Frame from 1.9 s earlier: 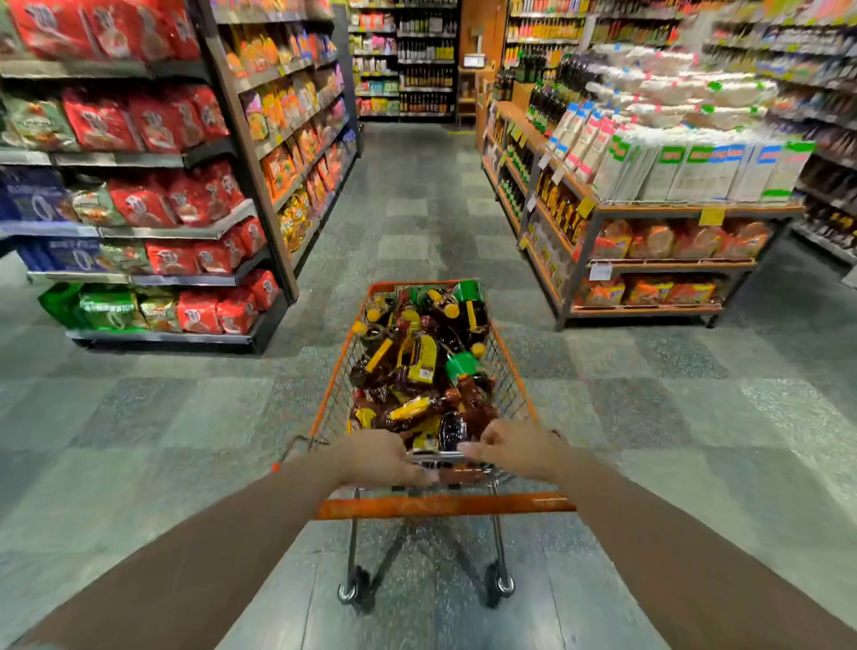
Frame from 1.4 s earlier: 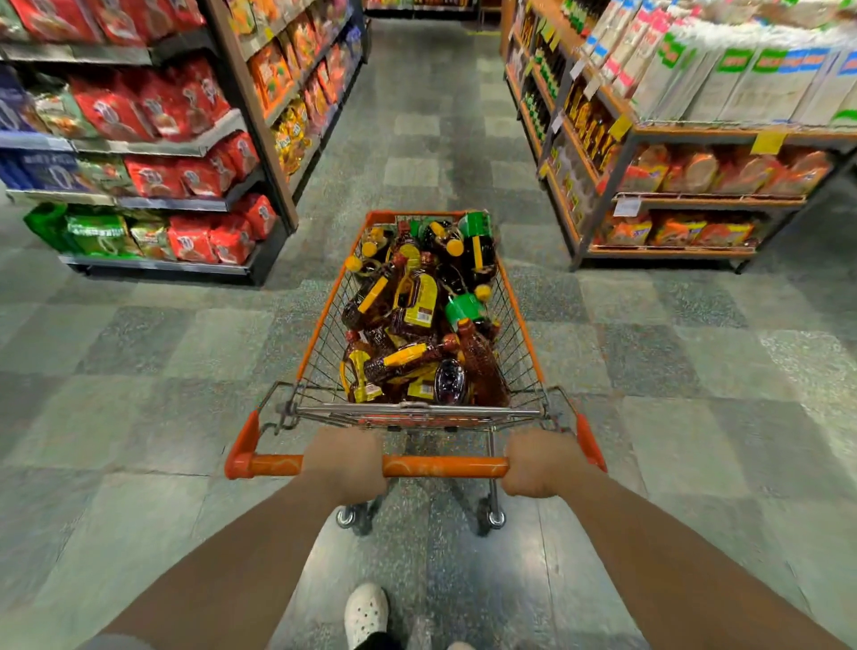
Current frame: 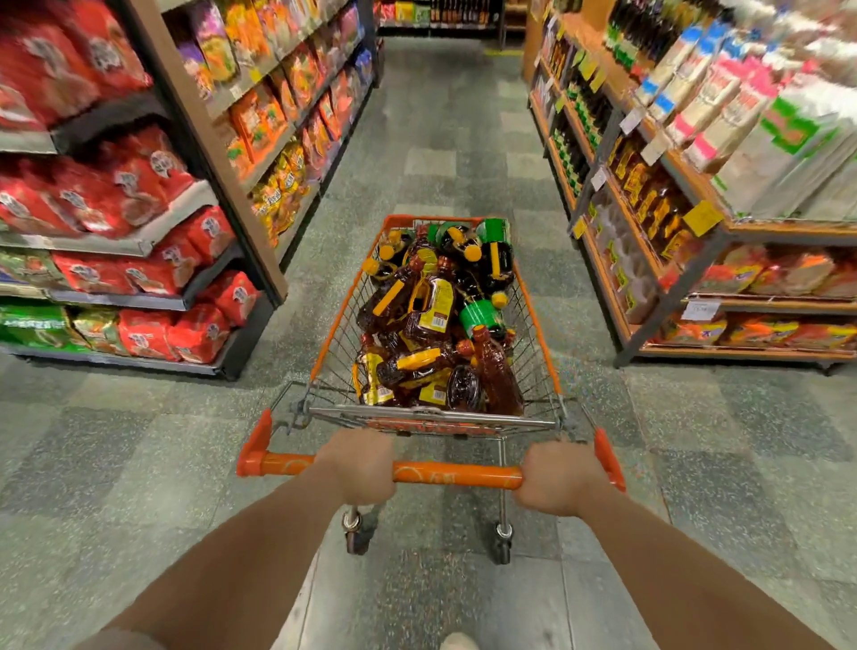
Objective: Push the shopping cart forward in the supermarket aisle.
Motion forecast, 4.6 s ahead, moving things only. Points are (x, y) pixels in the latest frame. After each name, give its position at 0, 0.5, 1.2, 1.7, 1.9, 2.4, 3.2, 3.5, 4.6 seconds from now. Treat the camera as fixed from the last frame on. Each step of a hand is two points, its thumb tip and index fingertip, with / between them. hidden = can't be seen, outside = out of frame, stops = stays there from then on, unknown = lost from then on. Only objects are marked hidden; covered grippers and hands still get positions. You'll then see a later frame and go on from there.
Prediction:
orange shopping cart: (431, 348) (428, 210) (435, 109) (445, 63) (446, 52) (447, 32) (443, 9) (440, 5) outside
left hand: (384, 470)/(373, 471) (396, 288)/(389, 287) (411, 150)/(406, 147) (427, 96)/(422, 96) (428, 80)/(424, 82) (431, 51)/(428, 52) (431, 26)/(428, 24) (428, 20)/(426, 18) (415, 11)/(412, 11)
right hand: (523, 479)/(538, 475) (491, 292)/(502, 291) (475, 154)/(481, 149) (475, 96)/(481, 94) (473, 79)/(479, 77) (470, 52)/(475, 54) (465, 21)/(468, 19) (461, 15)/(464, 17) (447, 5)/(449, 4)

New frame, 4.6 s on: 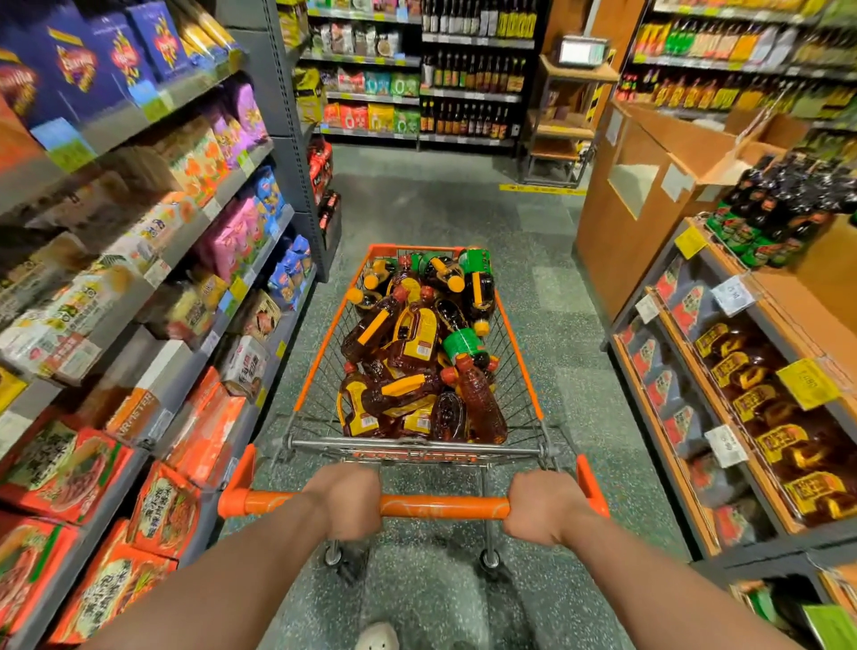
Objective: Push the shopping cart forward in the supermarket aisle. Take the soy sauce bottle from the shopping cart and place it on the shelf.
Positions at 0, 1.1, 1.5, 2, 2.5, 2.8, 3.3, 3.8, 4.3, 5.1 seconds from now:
amber cooking wine bottle with red cap: (479, 401) (495, 381) (494, 379) (494, 379) (519, 347) (633, 385) outside outside outside outside
left hand: (366, 515)/(354, 518) (477, 349)/(455, 357) (483, 357)/(459, 366) (494, 372)/(473, 361) (563, 333)/(544, 308) (709, 362)/(701, 330) outside outside outside outside
right hand: (520, 519)/(530, 522) (518, 379)/(522, 387) (509, 366)/(514, 372) (510, 378)/(511, 383) (558, 359)/(561, 344) (700, 397)/(693, 389) outside outside outside outside

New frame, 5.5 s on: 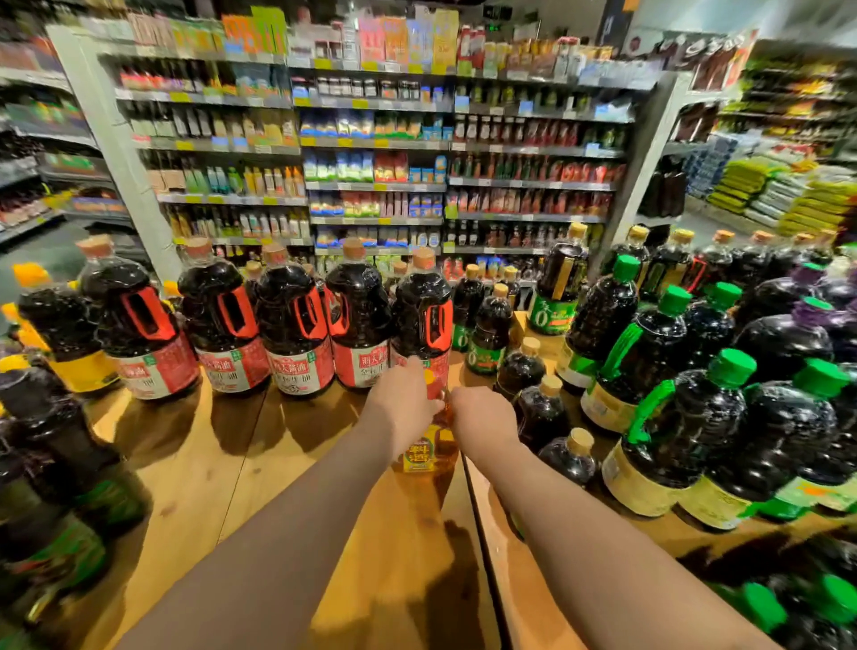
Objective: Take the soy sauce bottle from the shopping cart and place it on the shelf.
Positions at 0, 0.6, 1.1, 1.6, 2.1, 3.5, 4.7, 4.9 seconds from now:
amber cooking wine bottle with red cap: (426, 432) (429, 415) (435, 407) (423, 402) stops
left hand: (441, 395)/(417, 369) (437, 365)/(418, 347) (454, 393)/(429, 370) outside unknown
right hand: (461, 406)/(457, 411) (458, 386)/(452, 387) (464, 411)/(472, 414) outside unknown

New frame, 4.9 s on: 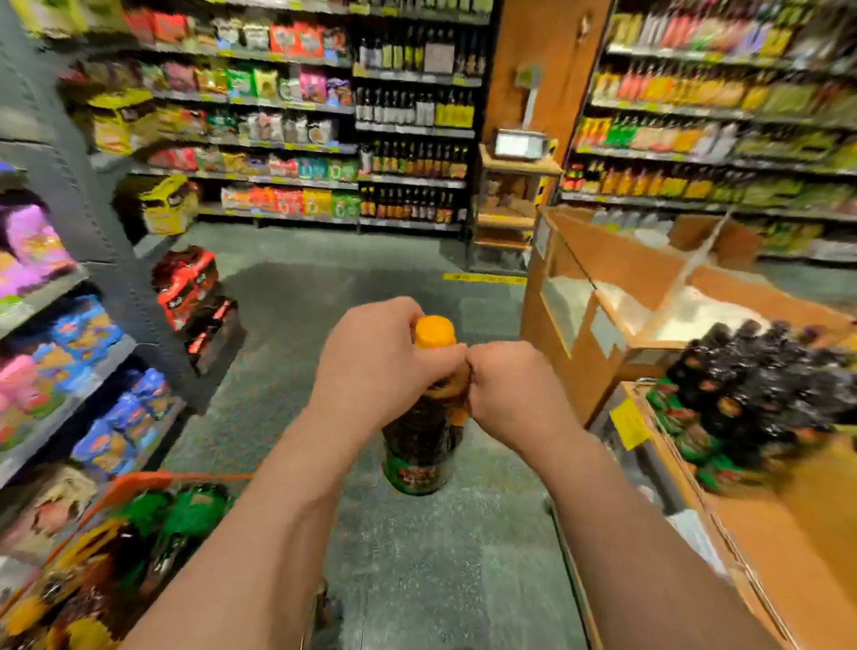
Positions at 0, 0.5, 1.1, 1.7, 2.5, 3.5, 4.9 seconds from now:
dark soy sauce bottle with yellow cap and green label: (423, 422) (852, 503) outside outside outside outside outside
left hand: (483, 348)/(437, 344) outside outside outside outside outside outside
right hand: (482, 374)/(489, 383) outside outside outside outside outside (191, 610)/(201, 599)

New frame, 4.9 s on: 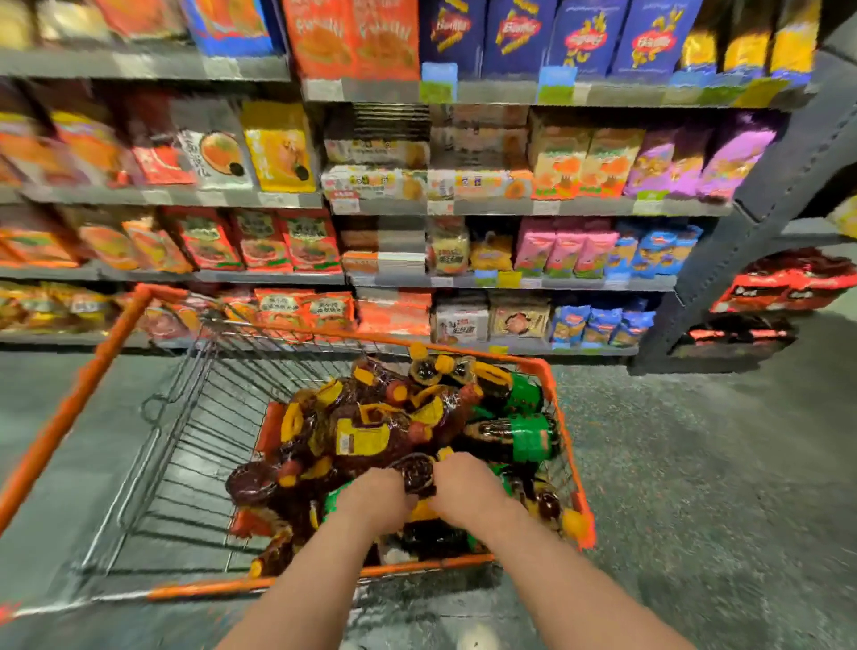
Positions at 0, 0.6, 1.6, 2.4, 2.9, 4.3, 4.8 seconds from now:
dark soy sauce bottle with yellow cap and green label: (435, 520) (403, 525) hidden hidden hidden hidden hidden
left hand: (412, 495)/(398, 499) (359, 524)/(350, 530) unknown
right hand: (441, 494)/(449, 500) (428, 516)/(432, 513) unknown

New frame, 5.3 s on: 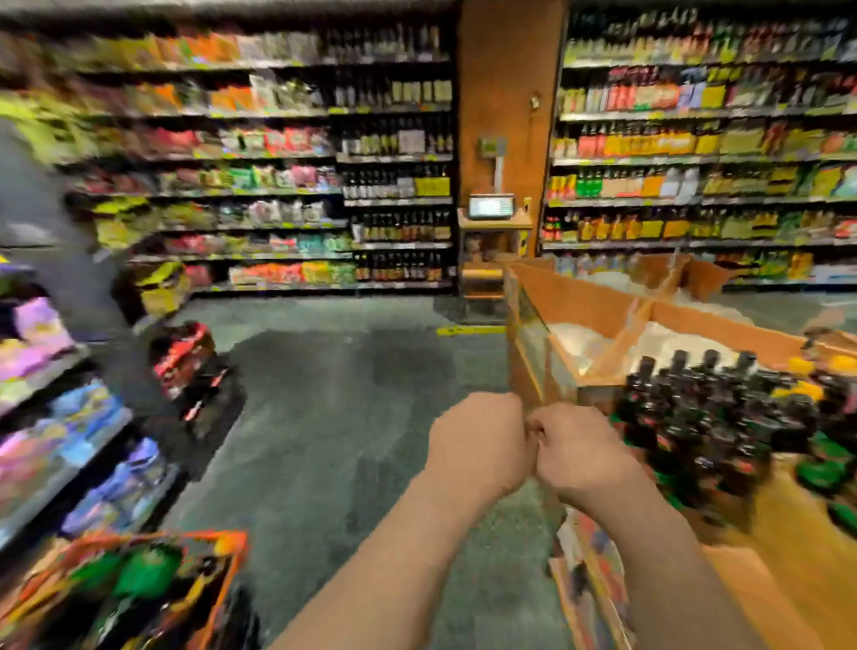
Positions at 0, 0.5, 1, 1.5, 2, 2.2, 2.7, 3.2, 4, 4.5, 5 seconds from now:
amber cooking wine bottle with red cap: hidden hidden hidden outside outside outside outside (97, 503) (794, 597) outside outside
left hand: (503, 424)/(487, 426) (39, 517)/(33, 534) outside outside outside outside outside (106, 441)/(97, 498) outside/(767, 490) outside outside
right hand: (504, 426)/(506, 439) (79, 522)/(85, 522) outside outside outside outside outside (119, 503)/(130, 513) (837, 619)/outside outside outside

